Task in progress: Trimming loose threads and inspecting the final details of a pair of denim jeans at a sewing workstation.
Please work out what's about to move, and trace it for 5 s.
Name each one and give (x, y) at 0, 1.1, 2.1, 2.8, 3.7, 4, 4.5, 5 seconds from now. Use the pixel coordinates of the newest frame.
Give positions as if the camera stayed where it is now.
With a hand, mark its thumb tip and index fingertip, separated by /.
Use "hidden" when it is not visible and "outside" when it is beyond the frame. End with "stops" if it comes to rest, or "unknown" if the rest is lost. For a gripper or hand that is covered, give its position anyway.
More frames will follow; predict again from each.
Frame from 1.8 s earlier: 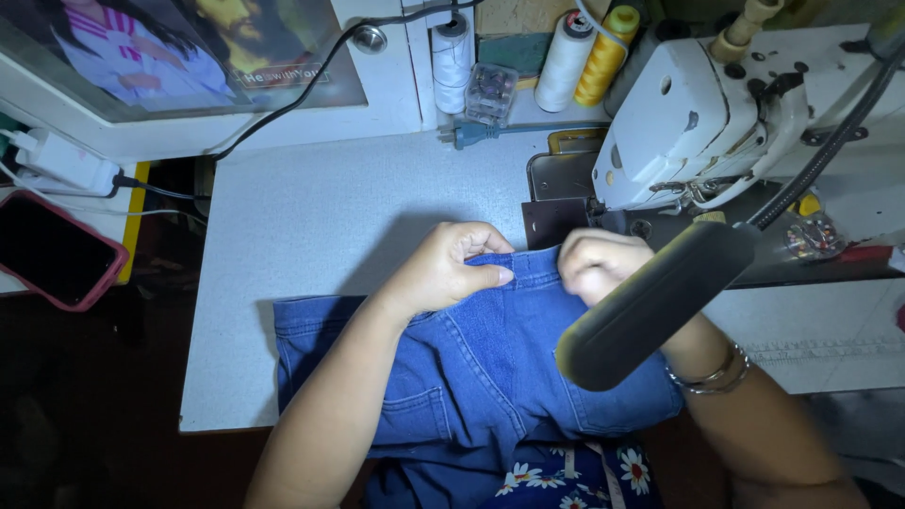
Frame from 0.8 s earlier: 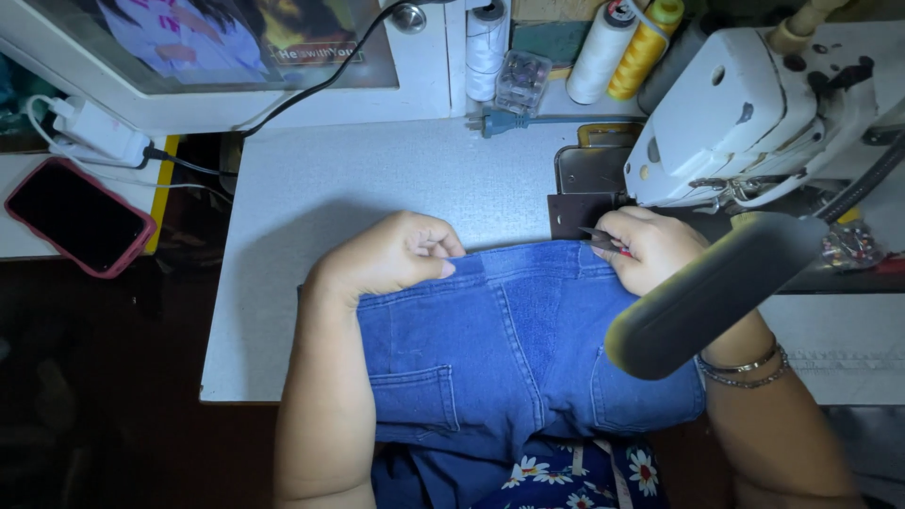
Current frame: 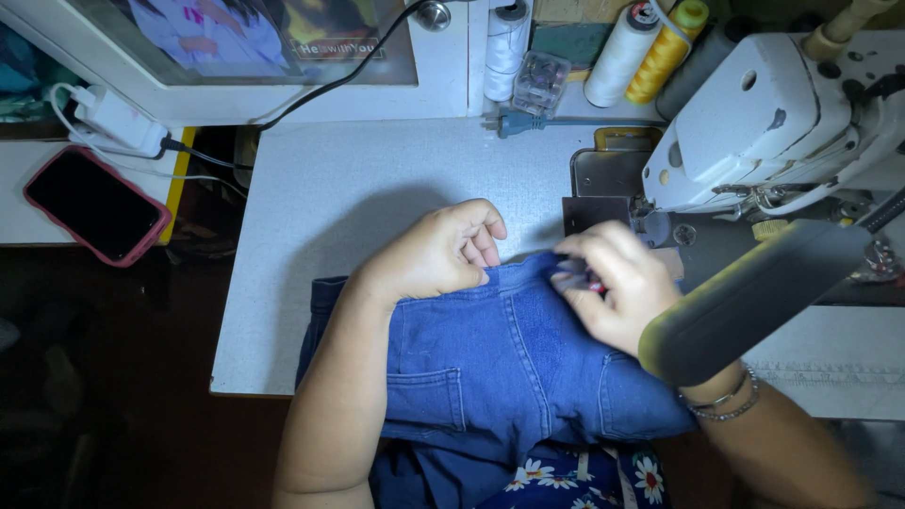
red thread snips: (585, 280) (534, 277) (561, 249) (475, 270) (483, 266) (474, 265) (496, 243) (476, 265)
left hand: (482, 279)/(501, 242) (489, 285)/(517, 244) (410, 288)/(435, 256) (442, 290)/(443, 253) (438, 285)/(440, 252) (439, 286)/(441, 252) (432, 279)/(439, 254) (421, 268)/(436, 258)
right hand: (556, 280)/(555, 247) (529, 282)/(535, 271) (539, 263)/(553, 248) (457, 281)/(454, 271) (472, 284)/(480, 259) (465, 283)/(474, 264) (478, 264)/(482, 254) (466, 281)/(477, 270)

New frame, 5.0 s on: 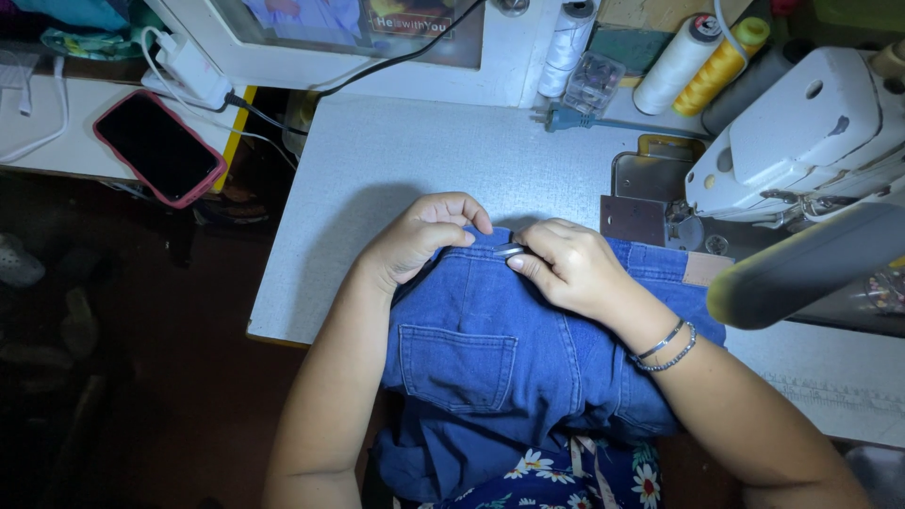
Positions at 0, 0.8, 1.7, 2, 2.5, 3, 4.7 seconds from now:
blue denim jeans: (530, 351) (532, 350) (562, 383) (558, 421) (571, 487) outside (647, 504)
red thread snips: (513, 250) (535, 219) (791, 329) stops
left hand: (468, 242)/(483, 234) (459, 217)/(455, 212) (509, 324)/(496, 313) (464, 496)/outside outside outside/(701, 502) (214, 430)/(184, 445)
right hand: (510, 260)/(520, 251) (527, 230)/(534, 213) (704, 322)/(719, 259) (726, 415)/(720, 423) (750, 492)/(749, 474) outside outside

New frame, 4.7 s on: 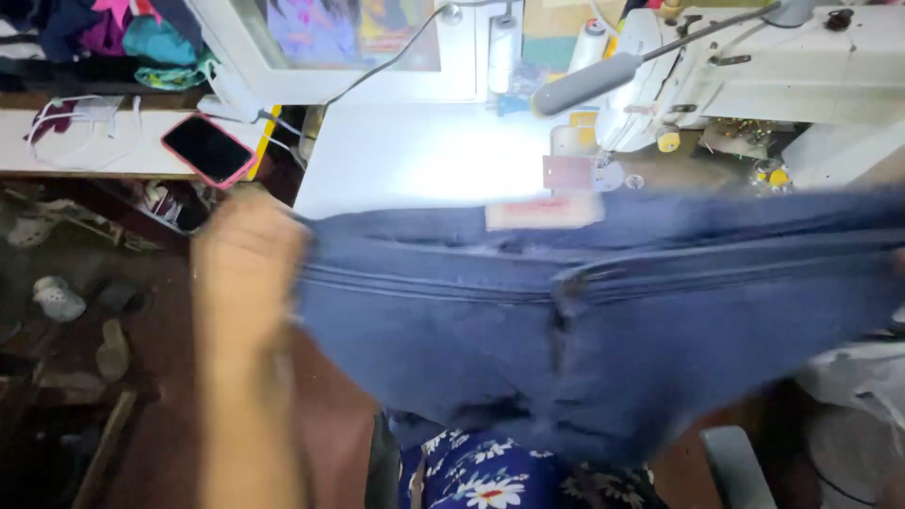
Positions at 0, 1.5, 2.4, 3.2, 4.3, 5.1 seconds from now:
blue denim jeans: (580, 318) (567, 360) (516, 353) (507, 356) (523, 360) (532, 361)
left hand: (271, 241)/(253, 246) (472, 358)/(453, 323) (474, 371)/(478, 364) (474, 367)/(471, 337) (460, 376)/(472, 358) (444, 373)/(448, 354)
right hand: (844, 316)/(842, 317) (718, 299)/(725, 297) (508, 335)/(499, 318) (504, 336)/(499, 331) (765, 278)/(768, 282) (678, 369)/(651, 350)

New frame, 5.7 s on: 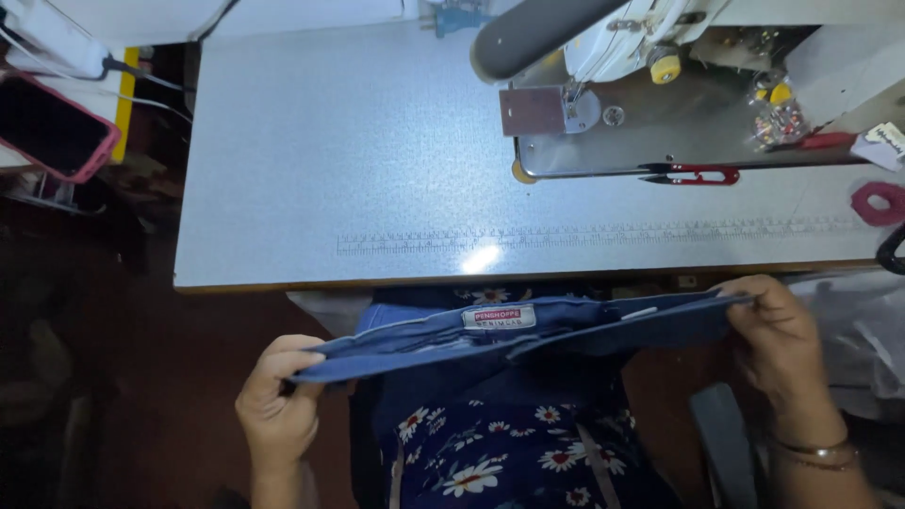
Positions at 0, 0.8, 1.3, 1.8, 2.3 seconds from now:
blue denim jeans: (509, 346) (538, 298) (529, 291) (512, 283) (513, 279)
left hand: (330, 369)/(321, 365) (345, 262)/(326, 265) (350, 253)/(314, 247) (348, 245)/(339, 241) (355, 244)/(337, 243)
right hand: (732, 308)/(726, 292) (723, 248)/(729, 224) (710, 236)/(704, 222) (538, 301)/(542, 272) (542, 258)/(552, 261)

